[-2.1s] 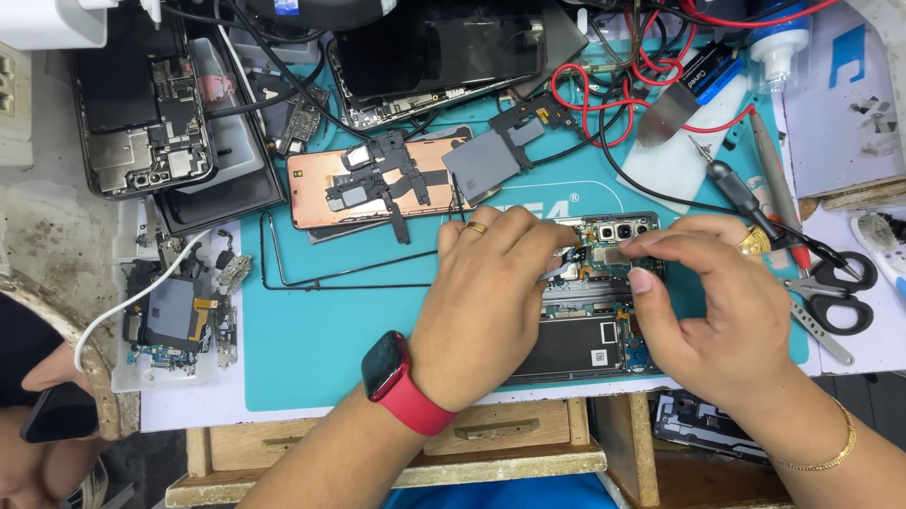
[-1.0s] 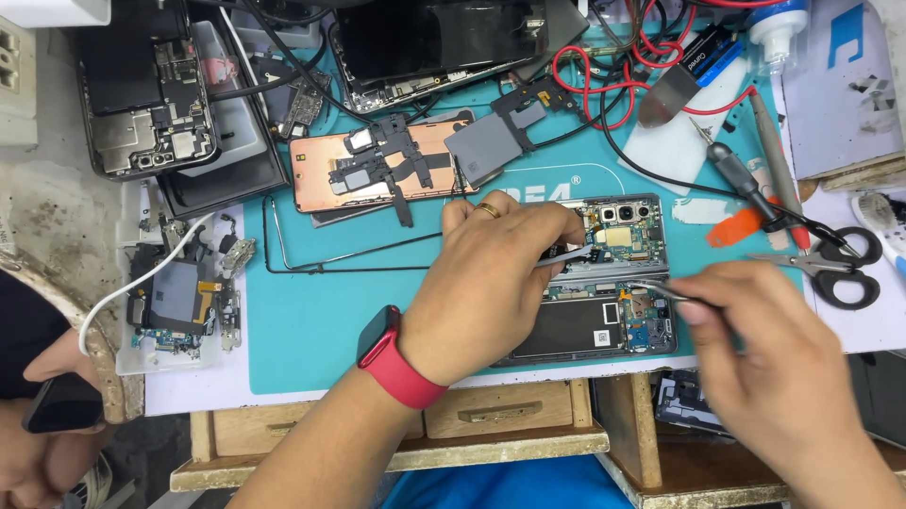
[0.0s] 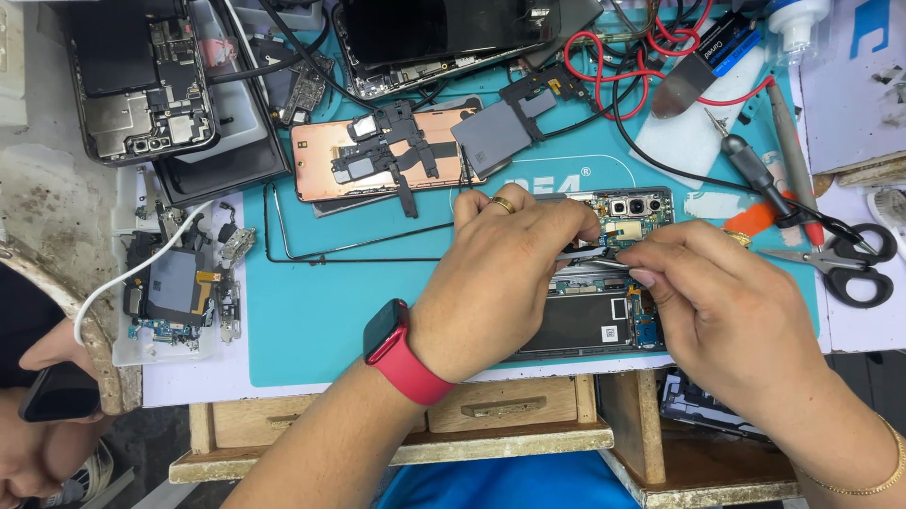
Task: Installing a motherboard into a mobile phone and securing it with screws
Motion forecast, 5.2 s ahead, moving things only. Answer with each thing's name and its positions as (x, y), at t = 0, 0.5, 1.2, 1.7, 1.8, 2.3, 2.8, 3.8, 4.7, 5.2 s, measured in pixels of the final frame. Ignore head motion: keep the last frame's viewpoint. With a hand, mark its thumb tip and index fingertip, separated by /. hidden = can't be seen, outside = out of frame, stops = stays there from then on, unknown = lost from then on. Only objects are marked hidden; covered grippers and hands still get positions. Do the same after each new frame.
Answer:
curved metal tweezers: (619, 266) (615, 269) (612, 264) (615, 265) (615, 265) (614, 262) (640, 248) (813, 280) stops
thin gray flex cable: (580, 253) (581, 257) (582, 253) (588, 251) (589, 251) (591, 251) (588, 242) (581, 222) (576, 245) (573, 248)
left hand: (527, 260)/(588, 242) (537, 264)/(591, 240) (534, 262)/(583, 261) (527, 251)/(564, 260) (519, 253)/(566, 261) (511, 259)/(570, 257) (530, 248)/(570, 261) (565, 239)/(579, 240) (531, 252)/(576, 234) (535, 253)/(575, 236)
right hand: (645, 264)/(626, 254) (652, 264)/(627, 259) (657, 256)/(627, 253) (664, 256)/(625, 256) (664, 256)/(627, 256) (658, 252)/(629, 251) (674, 239)/(650, 238) (776, 277)/(814, 235) (586, 261)/(598, 159) (581, 263)/(595, 165)

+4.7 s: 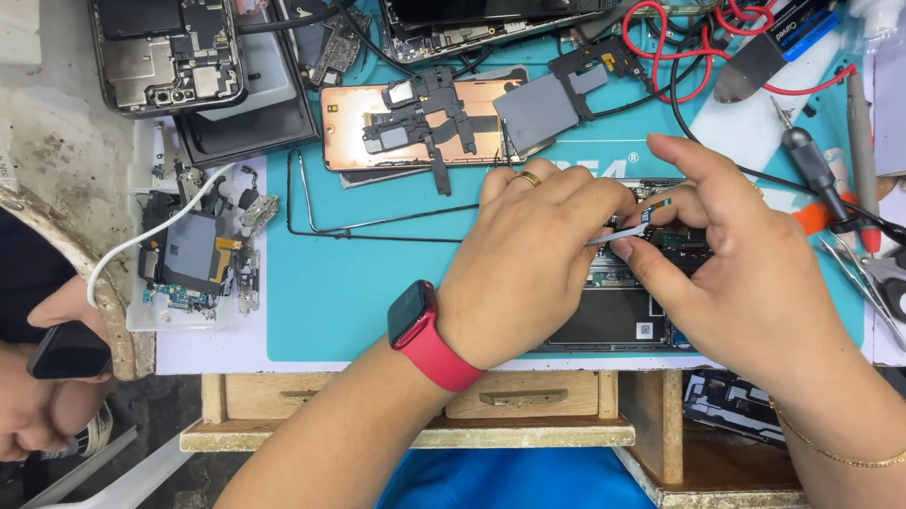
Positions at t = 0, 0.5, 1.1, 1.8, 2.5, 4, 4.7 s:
left hand: (573, 238)/(625, 221) (577, 239)/(624, 223) (582, 235)/(611, 224) (595, 230)/(621, 223) (592, 229)/(613, 221) (642, 254)/(645, 186) (632, 253)/(639, 186)
right hand: (629, 251)/(654, 142) (622, 253)/(650, 148) (750, 221)/(768, 190) (709, 270)/(676, 262) (700, 261)/(671, 248) (715, 271)/(721, 256) (697, 265)/(717, 229)

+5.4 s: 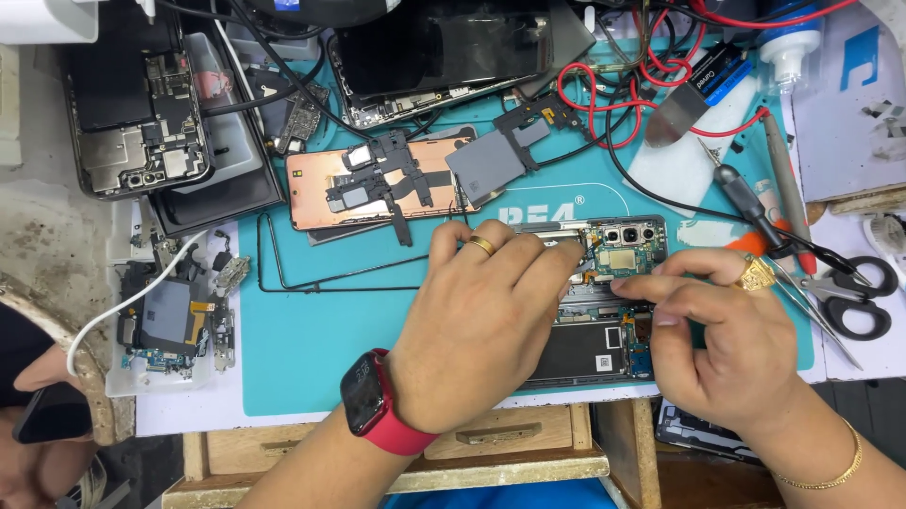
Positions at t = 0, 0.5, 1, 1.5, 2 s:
left hand: (541, 277)/(571, 252) (558, 281)/(567, 249) (548, 301)/(577, 283) (534, 289)/(555, 280) (554, 320)/(578, 292)
right hand: (677, 302)/(668, 309) (655, 298)/(643, 307) (704, 309)/(701, 317) (694, 342)/(680, 362) (720, 337)/(721, 356)

